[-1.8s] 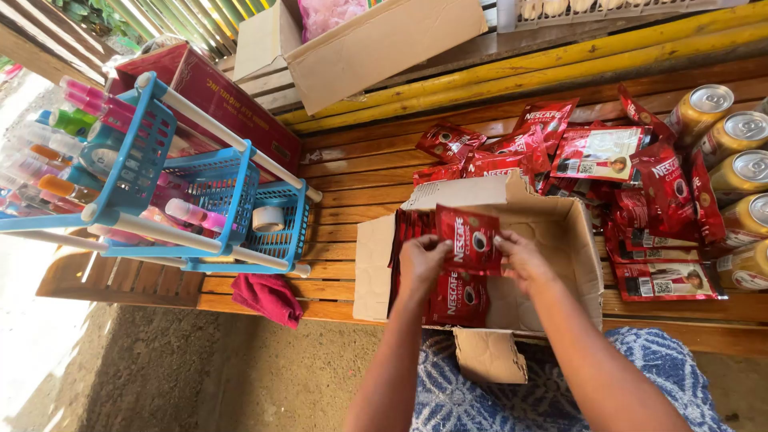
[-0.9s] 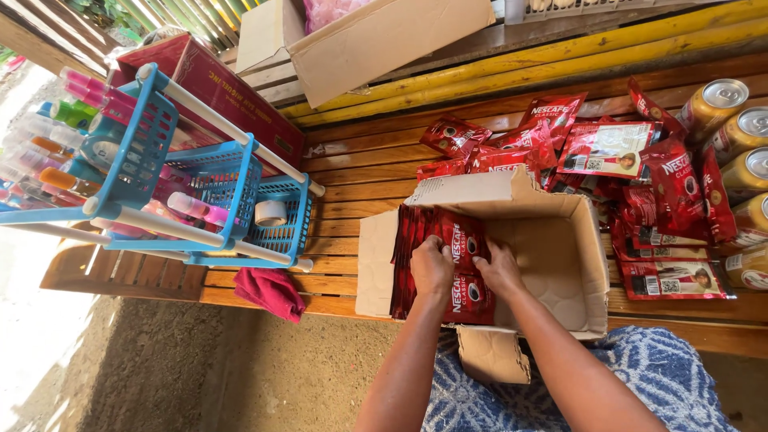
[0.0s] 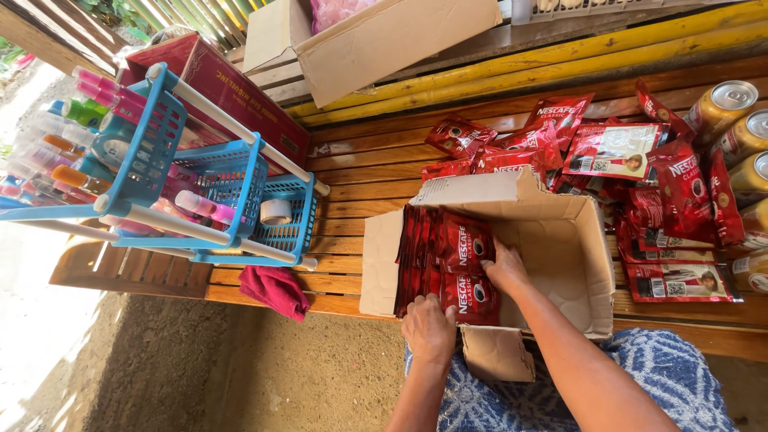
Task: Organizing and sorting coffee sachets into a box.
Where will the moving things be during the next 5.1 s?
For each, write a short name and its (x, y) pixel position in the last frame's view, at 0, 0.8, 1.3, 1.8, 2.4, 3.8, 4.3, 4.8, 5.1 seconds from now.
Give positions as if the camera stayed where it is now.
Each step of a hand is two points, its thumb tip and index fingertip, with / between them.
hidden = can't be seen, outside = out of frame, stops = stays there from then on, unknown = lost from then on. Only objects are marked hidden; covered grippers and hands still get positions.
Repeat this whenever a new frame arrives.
red Nescafe coffee sachet: (724, 199) (724, 199) (724, 199) (724, 199) (724, 199) (744, 180) (620, 340) (563, 338) (567, 355)
left hand: (452, 309)/(437, 307) (450, 306)/(440, 301) (455, 275)/(440, 268) (457, 242)/(450, 244) (461, 243)/(449, 240) (463, 320)/(458, 315) (535, 316)/(605, 342) (526, 348)/(533, 330) (533, 352)/(541, 341)
right hand: (484, 261)/(497, 231) (486, 261)/(504, 233) (518, 268)/(517, 254) (497, 280)/(505, 256) (490, 277)/(506, 249) outside (704, 388)/(710, 372) (667, 368)/(646, 338) (625, 364)/(616, 354)

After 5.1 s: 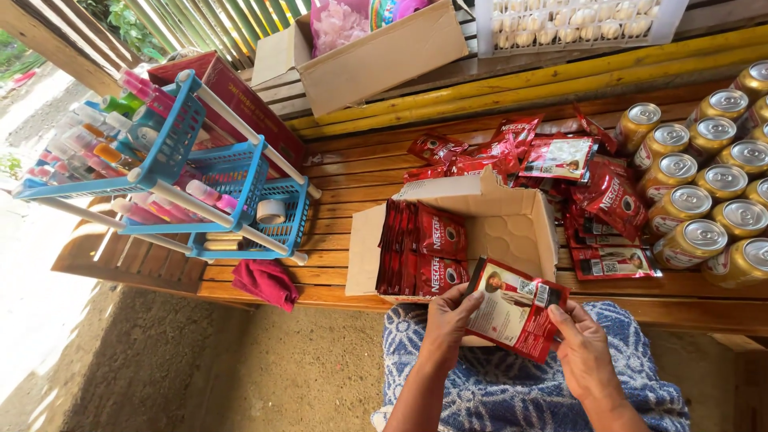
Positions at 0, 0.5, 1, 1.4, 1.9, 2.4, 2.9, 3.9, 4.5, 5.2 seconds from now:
red Nescafe coffee sachet: (514, 310) (524, 308) (483, 297) (502, 297) (516, 289) (524, 296) (504, 287) (471, 234) (459, 268) (452, 277)
left hand: (480, 294)/(487, 288) (484, 301)/(470, 290) (454, 281)/(457, 269) (467, 288)/(472, 276) (504, 322)/(505, 318) (509, 323)/(506, 316) (479, 272)/(473, 284) (464, 215)/(450, 217) (461, 248)/(450, 245) (431, 236)/(413, 224)
right hand: (555, 309)/(549, 303) (558, 310)/(556, 308) (538, 334)/(536, 313) (536, 305)/(528, 297) (550, 300)/(545, 291) (554, 305)/(547, 295) (540, 272)/(535, 267) (496, 213)/(491, 225) (473, 260)/(475, 255) (459, 264)/(464, 260)

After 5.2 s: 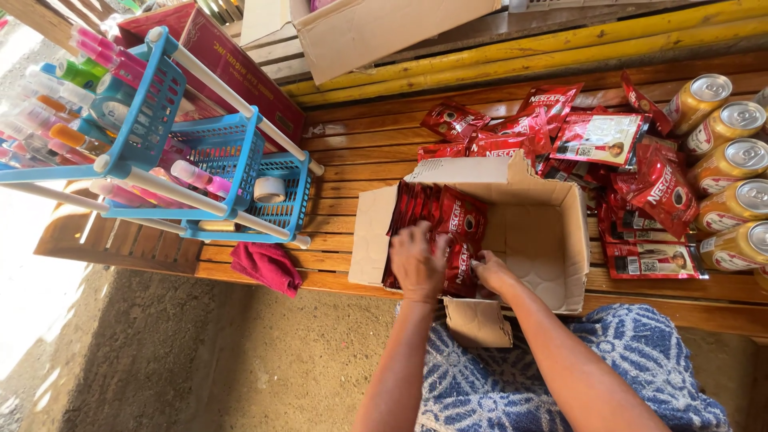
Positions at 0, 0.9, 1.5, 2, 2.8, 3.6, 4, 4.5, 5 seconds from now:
red Nescafe coffee sachet: (462, 271) (461, 273) (460, 271) (462, 273) (466, 274) (472, 267) (470, 268) (474, 269) (486, 273)
open cardboard box with torn flaps: (487, 240) (487, 240) (487, 240) (487, 240) (495, 245) (494, 245) (498, 243) (500, 245) (509, 248)
left hand: (445, 237)/(424, 222) (450, 213)/(436, 210) (452, 217)/(432, 214) (455, 258)/(399, 221) (461, 260)/(402, 221) (424, 247)/(387, 233) (408, 250)/(401, 252) (393, 257)/(383, 253) (386, 280)/(374, 266)
right hand: (471, 261)/(476, 254) (470, 263)/(480, 253) (471, 266)/(482, 252) (470, 266)/(494, 235) (465, 257)/(474, 233) (470, 262)/(475, 236) (480, 260)/(480, 235) (494, 262)/(488, 236) (595, 222)/(596, 213)

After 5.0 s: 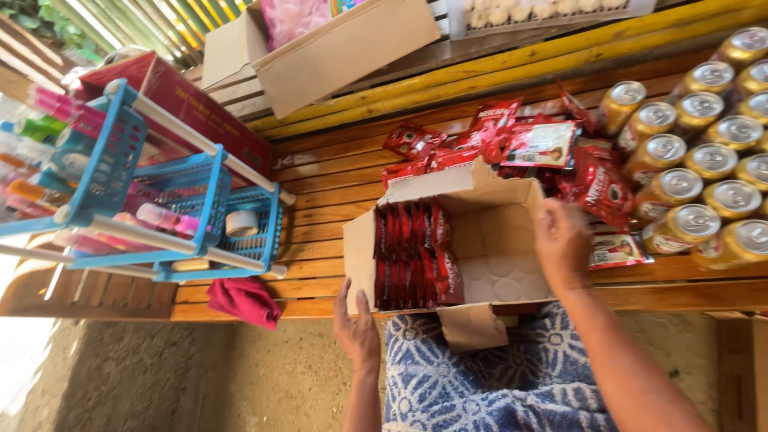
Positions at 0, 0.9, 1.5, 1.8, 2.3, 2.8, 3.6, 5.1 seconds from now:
red Nescafe coffee sachet: (599, 187) (644, 204) (501, 322) (494, 320) (501, 325) (491, 326) (534, 329) (458, 221)
left hand: (360, 292)/(348, 280) (476, 285)/(468, 264) (482, 312)/(480, 306) (470, 305)/(468, 300) (477, 302)/(477, 301) (515, 316)/(526, 344) (480, 303)/(492, 312) (447, 227)/(439, 217)
right hand: (544, 214)/(543, 206) (696, 207)/(682, 194) (540, 319)/(534, 319) (523, 325)/(535, 330) (540, 306)/(531, 312) (547, 316)/(522, 300) (575, 300)/(570, 301) (483, 203)/(479, 201)

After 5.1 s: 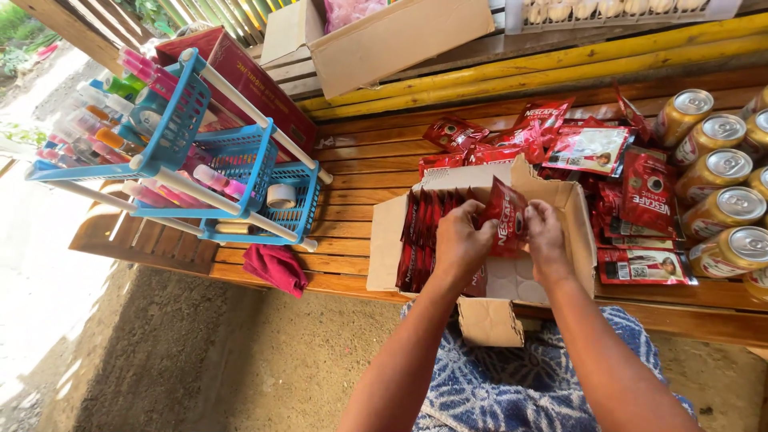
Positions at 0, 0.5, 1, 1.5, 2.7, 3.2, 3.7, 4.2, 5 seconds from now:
red Nescafe coffee sachet: (505, 218) (499, 220) (492, 227) (480, 227) stops
left hand: (495, 221)/(488, 210) (489, 217)/(481, 207) (484, 226)/(479, 215) (476, 231)/(471, 229) (458, 233)/(448, 224) (398, 262)/(394, 257) (398, 259)/(393, 249) stops
right hand: (533, 205)/(528, 203) (518, 231)/(518, 217) (507, 234)/(512, 223) (489, 238)/(496, 225) (489, 239)/(501, 228) (490, 238)/(501, 226) stops

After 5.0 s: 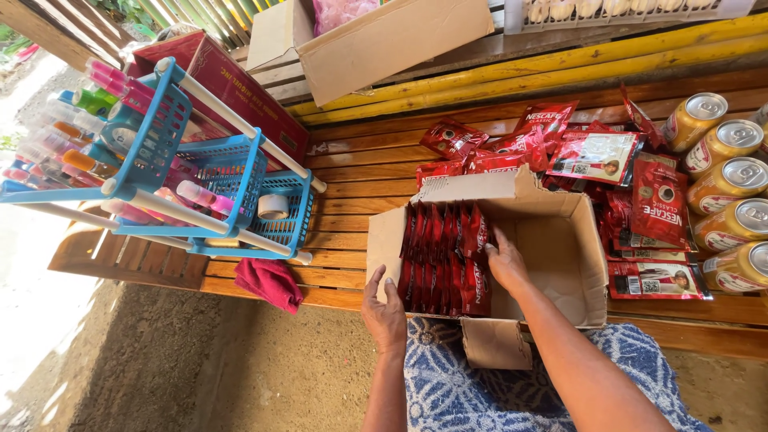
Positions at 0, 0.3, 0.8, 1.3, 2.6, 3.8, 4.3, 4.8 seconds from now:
red Nescafe coffee sachet: (660, 202) (660, 202) (660, 202) (660, 202) (642, 335) (561, 405) (559, 384) (578, 339)
left hand: (389, 279)/(384, 267) (446, 266)/(441, 247) (470, 267)/(471, 242) (471, 266)/(475, 242) (551, 329)/(541, 294) (518, 347)/(537, 366) (515, 342)/(531, 351) (525, 336)/(529, 328)
right hand: (489, 244)/(498, 227) (486, 248)/(494, 226) (493, 248)/(501, 226) (626, 218)/(623, 211) (726, 346)/(720, 328) (595, 387)/(582, 381) (602, 381)/(593, 374) (579, 371)/(562, 366)

